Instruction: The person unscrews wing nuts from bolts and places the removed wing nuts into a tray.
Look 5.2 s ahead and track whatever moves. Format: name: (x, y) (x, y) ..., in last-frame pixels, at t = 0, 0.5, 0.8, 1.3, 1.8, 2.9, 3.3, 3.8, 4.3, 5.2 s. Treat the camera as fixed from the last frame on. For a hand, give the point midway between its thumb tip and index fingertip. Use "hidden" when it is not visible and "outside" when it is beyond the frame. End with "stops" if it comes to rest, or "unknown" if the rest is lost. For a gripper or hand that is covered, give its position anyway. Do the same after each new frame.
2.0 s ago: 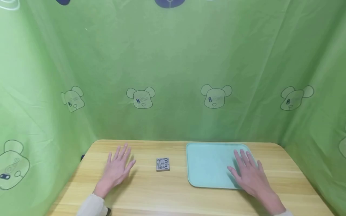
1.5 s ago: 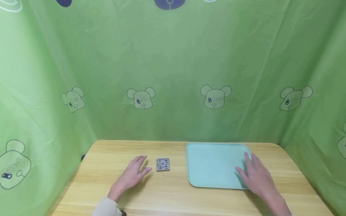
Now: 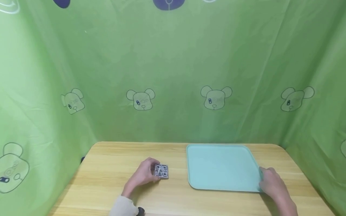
gray square block with bolt: (161, 172) (161, 170) (160, 170) (161, 171) (161, 168) (161, 167) (159, 165) (157, 164) (157, 164) (168, 167)
mint green tray: (223, 168) (223, 168) (223, 168) (222, 167) (221, 168) (209, 167) (203, 167) (194, 165) (187, 164) (187, 164)
metal wing nut: hidden (164, 169) (163, 166) (163, 166) (165, 164) (163, 161) (161, 161) (160, 160) (161, 159) (171, 163)
left hand: (168, 171) (169, 164) (169, 162) (170, 164) (172, 167) (170, 164) (168, 164) (166, 164) (167, 163) (178, 168)
right hand: (269, 173) (271, 174) (271, 174) (269, 174) (268, 174) (256, 173) (249, 172) (239, 170) (230, 173) (216, 162)

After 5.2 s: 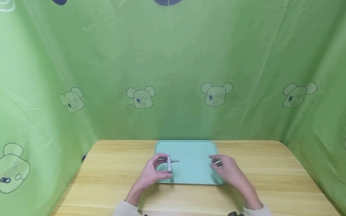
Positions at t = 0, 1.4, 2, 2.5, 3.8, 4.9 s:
gray square block with bolt: (169, 165) (181, 173) (183, 173) (181, 173) (181, 172) (184, 173)
metal wing nut: (172, 161) (185, 170) stops
left hand: (179, 166) (189, 173) (191, 173) (189, 172) (190, 172) (192, 174)
right hand: (217, 160) (193, 165) (194, 167) (192, 168) (196, 164) (194, 168)

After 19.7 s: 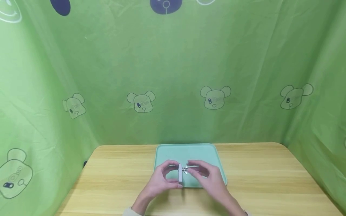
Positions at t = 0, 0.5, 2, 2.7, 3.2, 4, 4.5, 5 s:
right hand: (195, 166) (196, 171) (196, 173) (196, 166) (197, 170) (195, 173) (196, 174) (194, 172)

